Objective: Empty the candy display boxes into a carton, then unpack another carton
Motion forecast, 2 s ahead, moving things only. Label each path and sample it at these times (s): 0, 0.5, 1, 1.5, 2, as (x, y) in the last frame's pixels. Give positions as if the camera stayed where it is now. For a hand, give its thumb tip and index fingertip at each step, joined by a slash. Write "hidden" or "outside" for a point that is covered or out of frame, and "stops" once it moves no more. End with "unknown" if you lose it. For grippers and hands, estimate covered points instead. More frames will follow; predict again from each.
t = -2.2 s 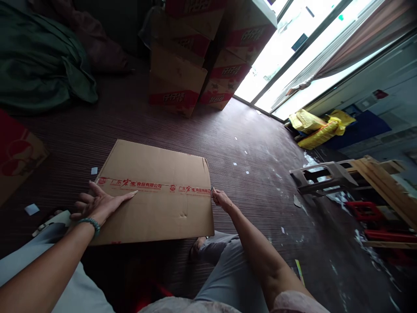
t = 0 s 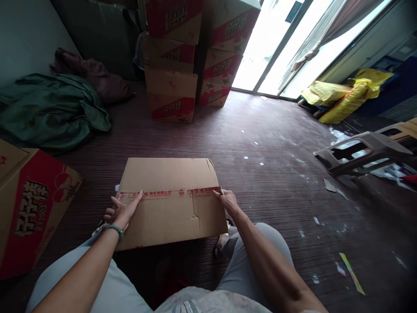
brown cardboard carton with red printed tape: (171, 201) (168, 204) (170, 204) (177, 208) (176, 210)
small utility knife: (222, 192) (226, 202) (226, 205) (248, 223) (243, 215)
left hand: (143, 194)/(109, 198) (200, 199)/(197, 196) (212, 200)/(203, 201) (216, 226)/(207, 216) (143, 189)/(138, 193)
right hand: (213, 192)/(213, 194) (217, 200)/(214, 203) (219, 201)/(215, 204) (237, 231)/(236, 236) (234, 220)/(234, 224)

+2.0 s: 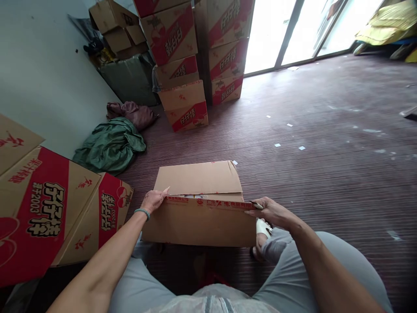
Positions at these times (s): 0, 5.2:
small utility knife: (257, 205) (190, 198)
right hand: (245, 211)/(250, 216) (190, 199)/(191, 200)

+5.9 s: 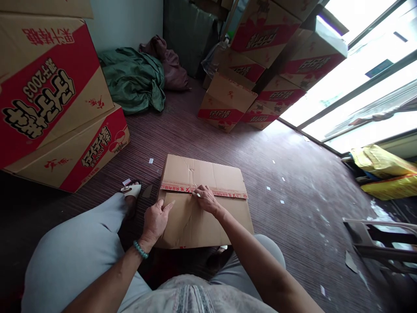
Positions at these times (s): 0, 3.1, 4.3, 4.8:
brown cardboard carton with red printed tape: (203, 202) (204, 213) (194, 222) (197, 206)
small utility knife: (197, 195) (268, 232) (231, 280) (236, 224)
left hand: (170, 204)/(165, 211) (149, 218)/(159, 219) (135, 217)/(130, 208) (159, 194)/(138, 185)
right hand: (193, 194)/(193, 196) (273, 233)/(266, 229) (226, 309)/(230, 293) (210, 252)/(206, 253)

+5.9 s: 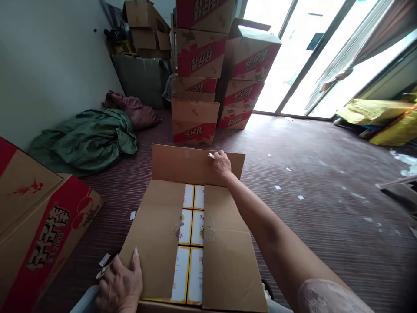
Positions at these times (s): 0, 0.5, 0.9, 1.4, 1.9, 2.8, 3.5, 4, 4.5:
brown cardboard carton with red printed tape: (192, 241) (189, 244) (191, 248) (192, 253) (192, 256) (190, 256) (191, 255) (188, 258) (188, 260)
small utility knife: (212, 156) (205, 179) (198, 214) (276, 227) (263, 229) (243, 233) (245, 234) (244, 235) (253, 291)
left hand: (135, 251)/(118, 258) (135, 254)/(117, 260) (136, 250)/(119, 260) (135, 251)/(121, 261) (137, 251)/(120, 260) (178, 249)/(181, 248) (113, 229)/(102, 233) unknown
right hand: (215, 159)/(212, 159) (204, 179)/(207, 179) (199, 214)/(203, 214) (274, 226)/(282, 229) unknown

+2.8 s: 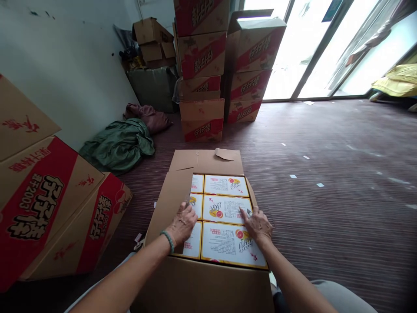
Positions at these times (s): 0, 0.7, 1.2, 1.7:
small utility knife: (249, 212) (251, 213) (250, 214) (257, 257)
left hand: (191, 220)/(194, 221) (143, 210)/(136, 214) unknown
right hand: (242, 208)/(253, 210) (242, 209)/(253, 211) (241, 209)/(253, 210) (245, 263)/(259, 236)

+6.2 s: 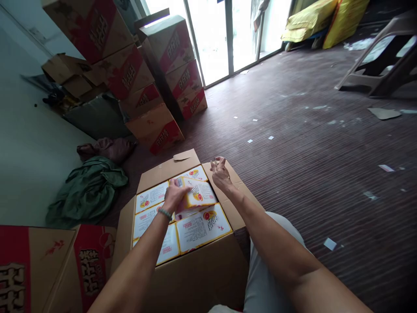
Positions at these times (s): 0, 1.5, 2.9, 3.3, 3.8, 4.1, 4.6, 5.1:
small utility knife: hidden hidden (198, 223) (215, 214) (236, 202) (223, 208) (205, 217) (188, 225)
white, pink and yellow candy display box: (195, 195) (180, 223) (244, 192) (244, 192) (244, 192) (244, 192) hidden hidden
white, pink and yellow candy display box: (203, 227) (203, 227) (193, 233) (202, 228) (201, 232) (194, 229) (236, 175) (237, 197)
left hand: (191, 187)/(181, 181) (164, 251)/(155, 230) (190, 253)/(172, 234) (187, 247)/(178, 226) (186, 247)/(178, 227) (170, 244)/(159, 230) (142, 240)/(133, 247) (142, 236)/(132, 246)

